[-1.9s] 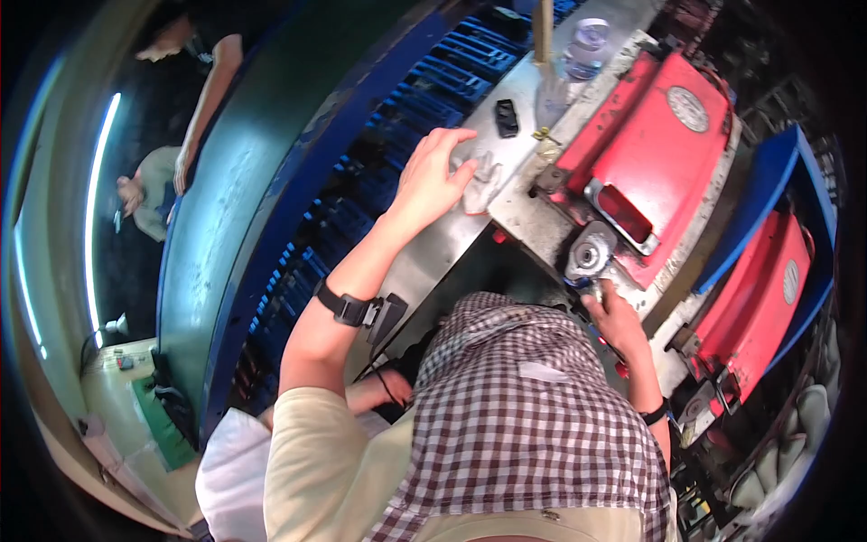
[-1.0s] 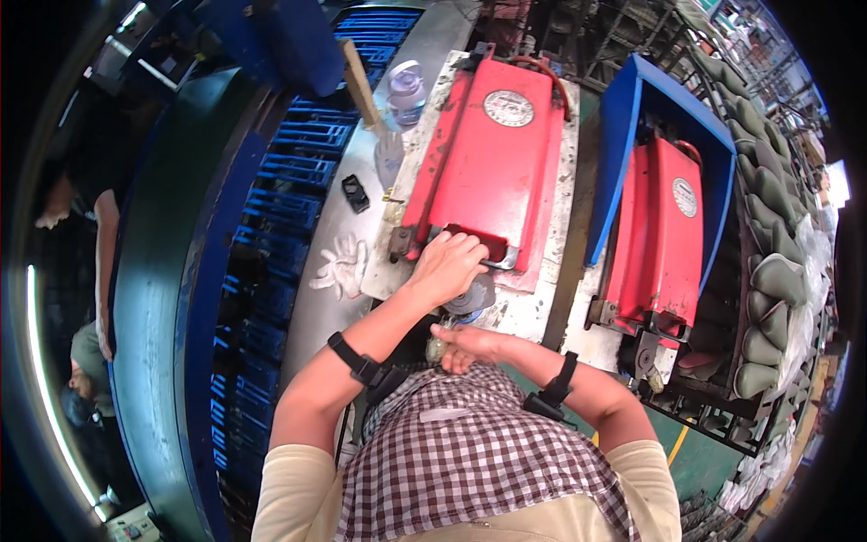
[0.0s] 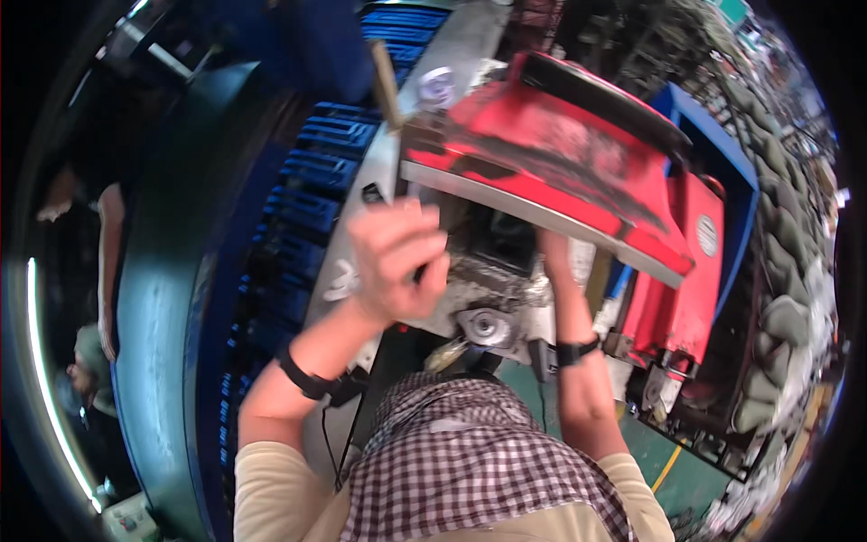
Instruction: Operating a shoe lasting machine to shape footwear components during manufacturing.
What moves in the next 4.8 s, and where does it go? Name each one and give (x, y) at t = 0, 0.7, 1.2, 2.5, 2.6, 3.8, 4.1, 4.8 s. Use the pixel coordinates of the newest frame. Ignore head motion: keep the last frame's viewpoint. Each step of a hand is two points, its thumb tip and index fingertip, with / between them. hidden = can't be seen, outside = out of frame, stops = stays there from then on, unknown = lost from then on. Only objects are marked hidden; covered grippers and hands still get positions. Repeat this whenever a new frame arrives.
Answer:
red press lid with black handle: (555, 163) (555, 163) (555, 163) (555, 163) (555, 163) (566, 176) (544, 191) (527, 192)
black shoe on a last: (512, 233) (498, 244) (339, 202) (310, 179) stops
black shoe on a last: hidden hidden hidden (267, 271) (286, 273) (501, 231) hidden hidden
left hand: (458, 242)/(438, 201) (488, 260)/(438, 182) (340, 208)/(347, 208) (251, 269)/(267, 268) (261, 287)/(283, 276) (583, 113)/(578, 96) (519, 257)/(537, 241) (486, 293)/(502, 282)
right hand: (520, 215)/(536, 196) (529, 263)/(518, 241) (476, 287)/(488, 249) (490, 321)/(494, 299) (421, 311)/(423, 285) (522, 233)/(548, 221) (474, 382)/(470, 369) (550, 371)/(550, 365)

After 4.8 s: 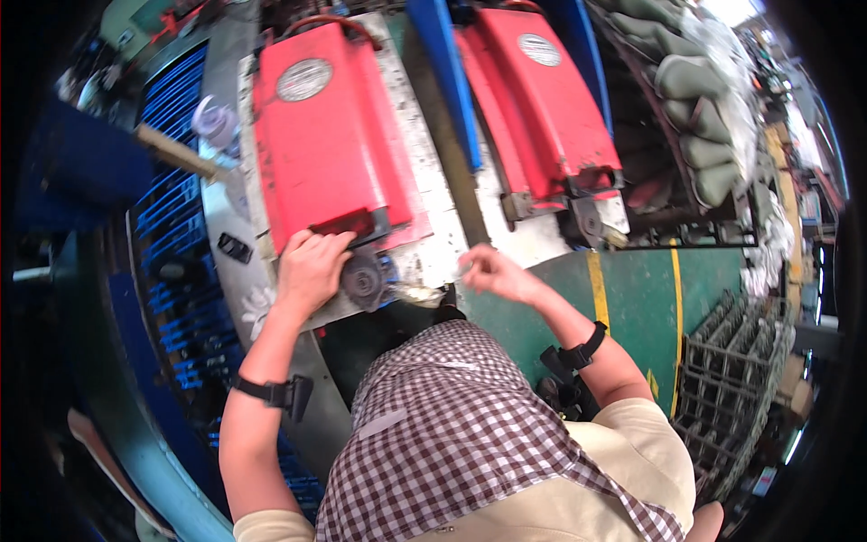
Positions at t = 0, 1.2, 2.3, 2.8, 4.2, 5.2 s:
red press lid with black handle: (542, 102) (626, 39) hidden hidden (578, 21) (653, 41)
black shoe on a last: hidden (545, 161) (174, 319) (159, 298) stops
black shoe on a last: hidden hidden hidden (198, 398) (536, 115) (548, 123)
left hand: (347, 255)/(351, 235) (627, 76)/(648, 21) (195, 324)/(189, 322) (181, 346)/(176, 369) (450, 75)/outside (651, 8)/outside
right hand: (470, 276)/(468, 270) (534, 143)/(561, 116) (394, 370)/(367, 345) (580, 251)/(561, 230) (541, 147)/(561, 108) (593, 160)/(604, 154)

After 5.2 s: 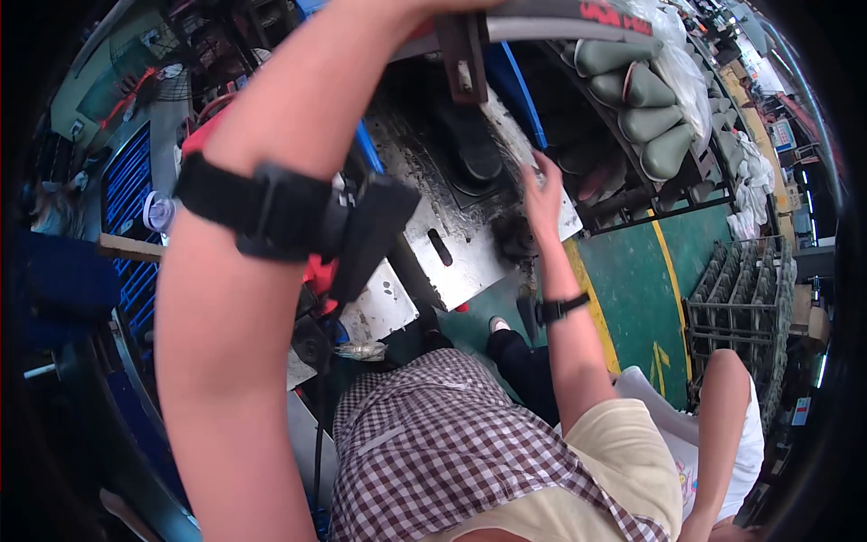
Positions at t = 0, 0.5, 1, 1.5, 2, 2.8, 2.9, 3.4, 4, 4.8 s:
red press lid with black handle: (542, 20) (466, 116) (454, 122) stops
locking cam lever with taped handle: (526, 291) (527, 283) (557, 244) stops
left hand: outside (481, 215)/(518, 181) (471, 231)/(499, 215) (307, 279)/(308, 262) (302, 317)/(287, 312) (322, 308)/(305, 301) (323, 307)/(305, 307) stops
right hand: (523, 166)/(535, 155) (537, 287)/(519, 295) (577, 234)/(569, 242) (497, 271)/(490, 278) (348, 365)/(348, 341) (361, 357)/(369, 336) (362, 354)/(373, 335) (359, 352)/(372, 346) (359, 350)/(375, 345) (359, 348)/(374, 337)

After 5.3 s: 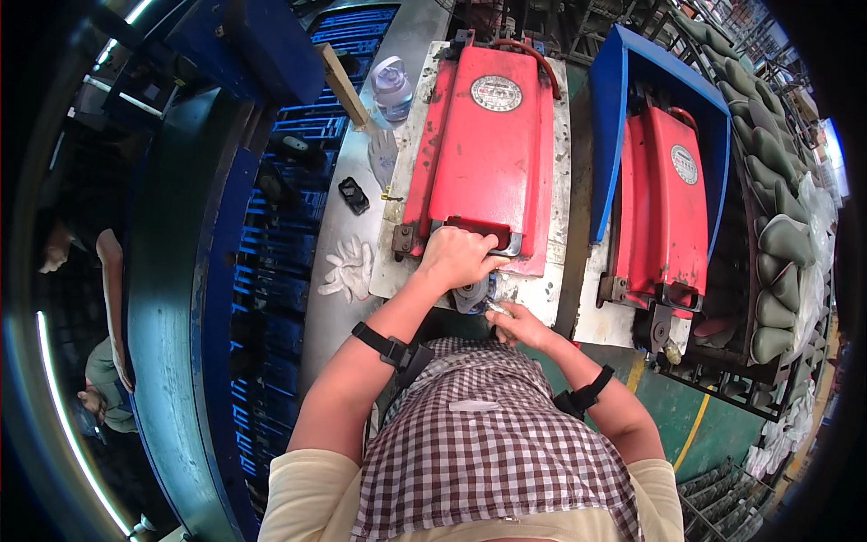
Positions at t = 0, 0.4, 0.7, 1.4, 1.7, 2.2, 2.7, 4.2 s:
red press lid with black handle: (488, 152) (488, 152) (488, 152) (488, 152) (486, 145) (530, 70) (518, 52) hidden
locking cam lever with taped handle: (499, 310) (497, 308) (483, 326) (452, 333) (433, 321) stops
black shoe on a last: hidden hidden hidden hidden hidden (477, 164) (489, 175) (288, 235)
left hand: (505, 260)/(481, 250) (504, 261)/(481, 250) (504, 261)/(481, 249) (506, 260)/(484, 248) (514, 243)/(487, 227) (567, 17)/outside (383, 211)/(387, 202) (249, 305)/(254, 312)
right hand: (487, 316)/(492, 326) (483, 316)/(494, 324) (469, 319)/(475, 329) (444, 314)/(440, 335) (427, 334)/(441, 346) (467, 193)/(495, 167) (497, 189)/(491, 165) (559, 288)/(563, 276)

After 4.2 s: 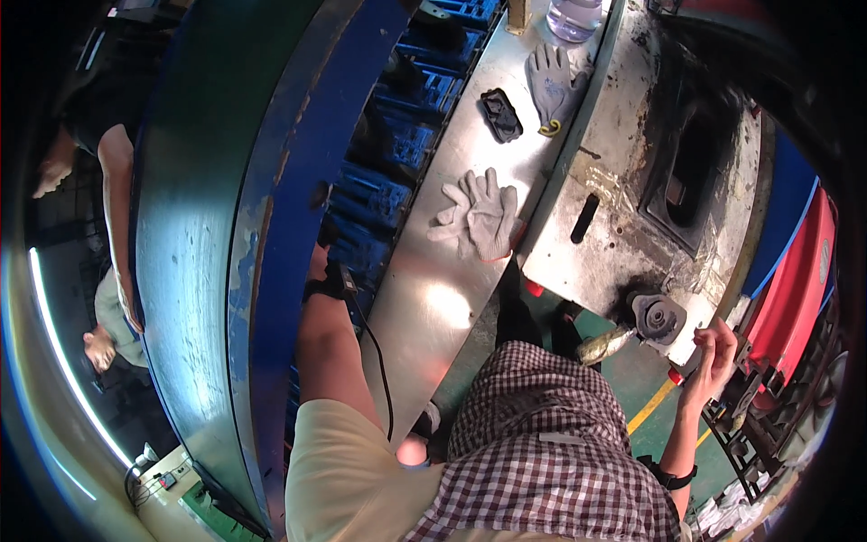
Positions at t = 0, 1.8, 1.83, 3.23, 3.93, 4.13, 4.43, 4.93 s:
red press lid with black handle: hidden (750, 168) (751, 168) (731, 174) stops
locking cam lever with taped handle: (740, 420) (740, 420) (740, 420) (740, 420) (733, 404) (733, 406) (735, 409) (740, 418)
black shoe on a last: (329, 233) (762, 288) (762, 288) hidden hidden hidden hidden hidden
left hand: (305, 217)/(308, 225) (838, 250)/(823, 198) (826, 262)/(813, 212) (677, 273)/(674, 253) (733, 285)/(740, 273) (747, 351)/(771, 342) (731, 376)/(762, 382) (727, 367)/(758, 375)
right hand: (711, 336)/(716, 322) (677, 305)/(675, 305) (666, 322)/(663, 321) (744, 379)/(743, 380) (743, 386)/(735, 383) (743, 388)/(736, 387) (743, 388)/(736, 387) (700, 439)/(693, 439)

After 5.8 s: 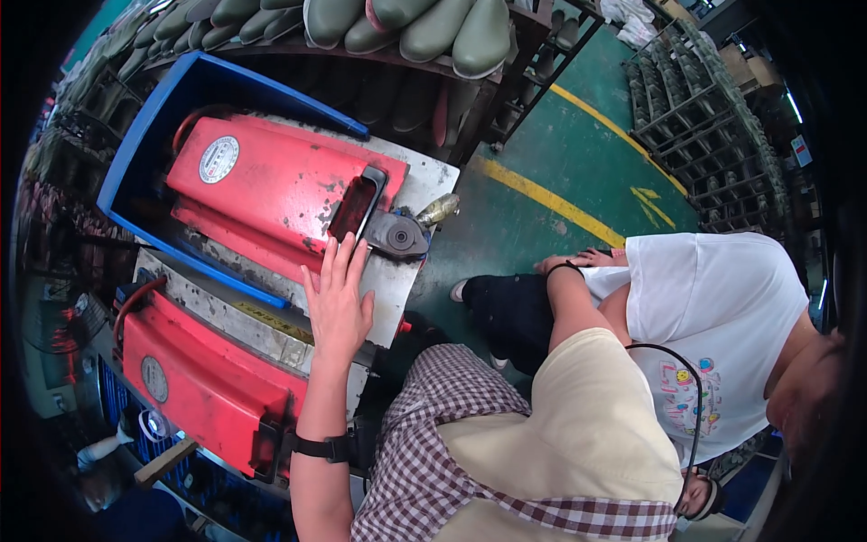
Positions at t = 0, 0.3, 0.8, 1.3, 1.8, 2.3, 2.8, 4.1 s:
red press lid with black handle: (275, 190) (275, 190) (275, 190) (275, 190) (267, 186) (232, 117) (172, 87) hidden
locking cam lever with taped handle: (438, 210) (438, 210) (438, 210) (427, 215) (430, 267) hidden hidden (502, 171)
black shoe on a last: hidden hidden hidden hidden hidden (283, 189) (264, 191) (309, 524)
left hand: (365, 296)/(361, 242) (363, 298)/(362, 243) (369, 292)/(365, 239) (360, 285)/(354, 230) (355, 264)/(349, 215) (196, 149)/(160, 79) (103, 289)/(90, 260) (300, 525)/(307, 520)
right hand: (530, 277)/(546, 272) (539, 273)/(557, 270) (484, 223)/(486, 223) (407, 194)/(417, 198) (407, 273)/(422, 244) (305, 239)/(298, 185) (296, 209)/(298, 179) (570, 312)/(570, 294)

